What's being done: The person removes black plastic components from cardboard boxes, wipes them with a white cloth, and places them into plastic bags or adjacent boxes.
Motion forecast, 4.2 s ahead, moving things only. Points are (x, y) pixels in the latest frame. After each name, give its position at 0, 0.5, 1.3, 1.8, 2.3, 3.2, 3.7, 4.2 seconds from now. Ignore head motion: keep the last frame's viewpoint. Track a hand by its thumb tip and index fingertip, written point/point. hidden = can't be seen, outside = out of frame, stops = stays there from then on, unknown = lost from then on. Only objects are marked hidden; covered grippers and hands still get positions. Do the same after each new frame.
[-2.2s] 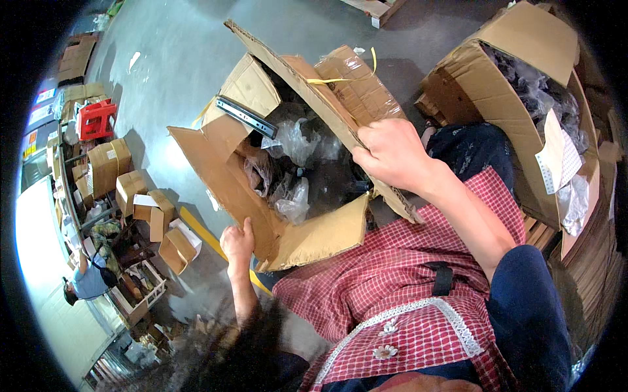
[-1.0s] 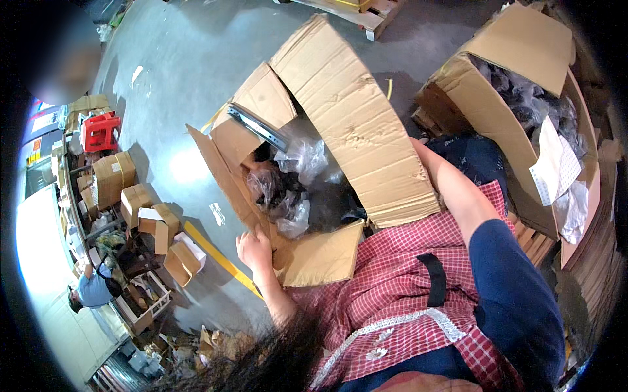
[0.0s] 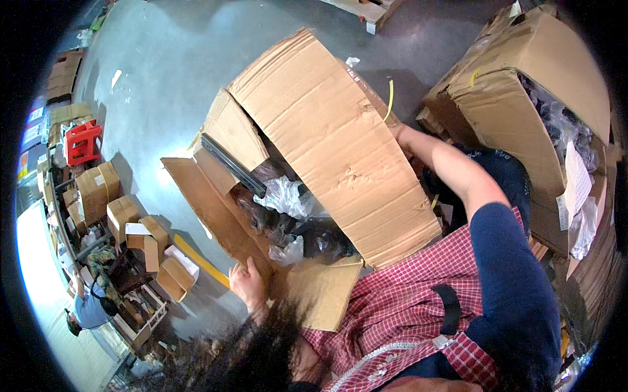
left hand: (249, 259)/(248, 267) (249, 262)/(248, 275) (249, 259)/(246, 270) (246, 260)/(240, 269) (241, 260)/(240, 278) stops
right hand: (363, 128)/(361, 125) (357, 127)/(349, 123) (366, 118)/(356, 108) (368, 112)/(372, 105) (366, 109)/(364, 101) (352, 124)/(350, 120) (351, 124)/(353, 124) (346, 124)/(347, 122)

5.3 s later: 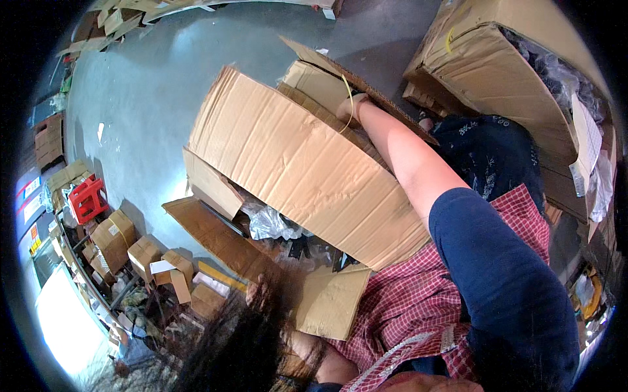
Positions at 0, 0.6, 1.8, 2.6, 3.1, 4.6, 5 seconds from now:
open cardboard box of black parts: (299, 191) (301, 191) (297, 197) (301, 200) (285, 205) (288, 205) (292, 204)
left hand: (259, 275)/(260, 293) (257, 274)/(257, 288) (253, 278)/(252, 300) (249, 277)/(248, 297) (248, 277)/(248, 295) (256, 276)/(256, 298) (253, 275)/(253, 296)
right hand: (349, 122)/(353, 122) (344, 126)/(338, 115) (336, 107)/(330, 105) (327, 100)/(321, 92) (312, 141)/(308, 123) (331, 107)/(325, 106) (351, 109)/(352, 105)

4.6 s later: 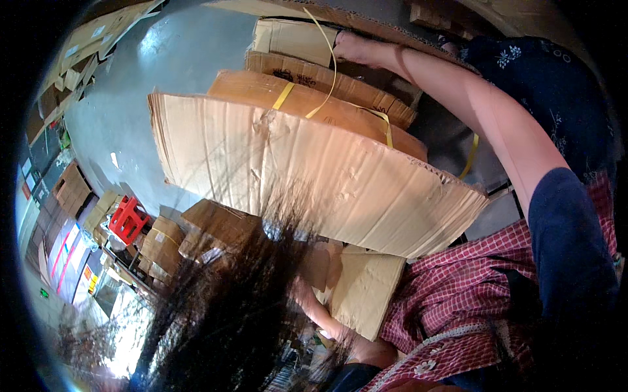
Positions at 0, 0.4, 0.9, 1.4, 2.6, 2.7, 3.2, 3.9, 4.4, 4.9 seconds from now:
open cardboard box of black parts: (309, 176) (315, 172) (318, 166) (314, 160) (321, 158) (316, 165) (317, 161) (305, 164) (293, 183) (307, 226)
black three-pronged furniture leg: hidden hidden hidden hidden (405, 48) (405, 63) hidden hidden hidden hidden
left hand: (292, 262)/(298, 284) (292, 259)/(296, 279) (294, 260)/(297, 280) (293, 258)/(297, 275) (295, 251)/(299, 262) (294, 253)/(301, 262) (292, 251)/(291, 252) (294, 252)/(296, 256) (298, 242)/(302, 251) (293, 262)/(296, 266)
right hand: (321, 54)/(315, 54) (349, 47)/(350, 42) (347, 57)/(340, 51) (331, 49)/(323, 42) (376, 38)/(353, 52) (376, 57)/(355, 72) (352, 73)/(353, 74) (315, 78)/(326, 74) (316, 137)/(364, 115) (469, 213)/(508, 175)

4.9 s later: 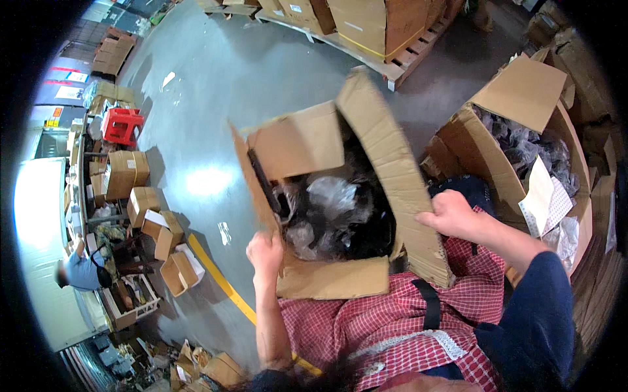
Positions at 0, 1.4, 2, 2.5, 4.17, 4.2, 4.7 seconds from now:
open cardboard box of black parts: (329, 201) (374, 167) (382, 157) (380, 143) (372, 155) stops
black three-pronged furniture leg: hidden hidden (468, 204) (461, 207) (569, 225) (563, 222) (558, 221)
left hand: (276, 234)/(271, 242) (340, 258)/(327, 240) (381, 246)/(373, 226) (386, 221)/(388, 204) (336, 232)/(319, 219) (336, 232)/(319, 219) (334, 249)/(320, 234)
right hand: (417, 219)/(438, 217) (465, 203)/(483, 185) (435, 212)/(435, 207) (428, 216)/(430, 215) (586, 233)/(583, 228) (582, 226)/(578, 222) (568, 215)/(568, 205)

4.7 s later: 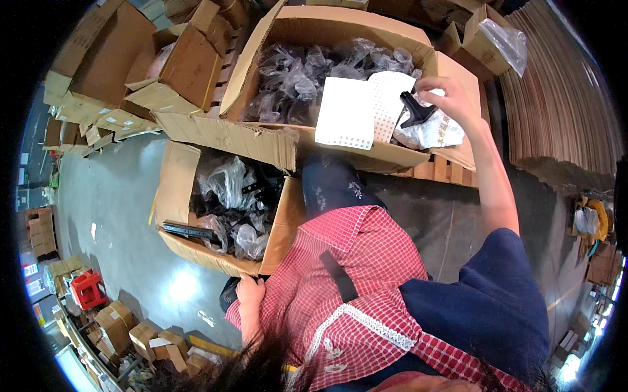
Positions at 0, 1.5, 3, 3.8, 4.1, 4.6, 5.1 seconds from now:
clear plastic bag: hidden (300, 36) (350, 259) (350, 249) (355, 251) (360, 248) (353, 248)
black furniture leg with L-shaped base: hidden (300, 37) (348, 256) (352, 251) (354, 247) (358, 241) (354, 235)
left hand: (260, 282)/(244, 278) (249, 297)/(242, 293) (357, 263)/(355, 221) (343, 246)/(355, 229) (340, 234)/(351, 219) (350, 241)/(353, 219) (350, 241)/(349, 218)
right hand: (422, 95)/(419, 87) (305, 43)/(303, 38) (361, 260)/(343, 249) (362, 233)/(353, 229) (367, 237)/(357, 232) (373, 230)/(360, 221) (361, 238)/(366, 234)

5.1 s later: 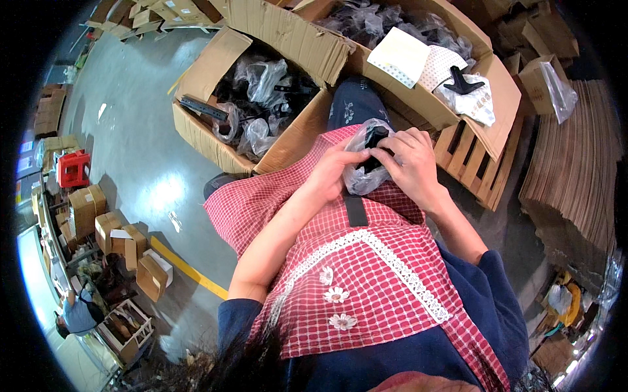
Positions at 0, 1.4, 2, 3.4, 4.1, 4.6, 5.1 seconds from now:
clear plastic bag: (368, 160) (363, 155) (372, 166) (368, 159) (409, 117) (411, 6) (416, 24)
black furniture leg with L-shaped base: (374, 147) (366, 139) (374, 151) (373, 150) (535, 135) (501, 150) (496, 139)
left hand: (367, 152)/(373, 136) (361, 142)/(367, 141) (368, 151)/(369, 143) (356, 161)/(360, 137) (377, 115)/(382, 103) (390, 15)/(393, 9) (394, 23)/(393, 17)
right hand: (381, 150)/(387, 148) (381, 144)/(382, 135) (389, 157)/(395, 150) (385, 157)/(388, 149) (531, 127)/(527, 116) (510, 152)/(509, 139) (500, 135)/(497, 128)

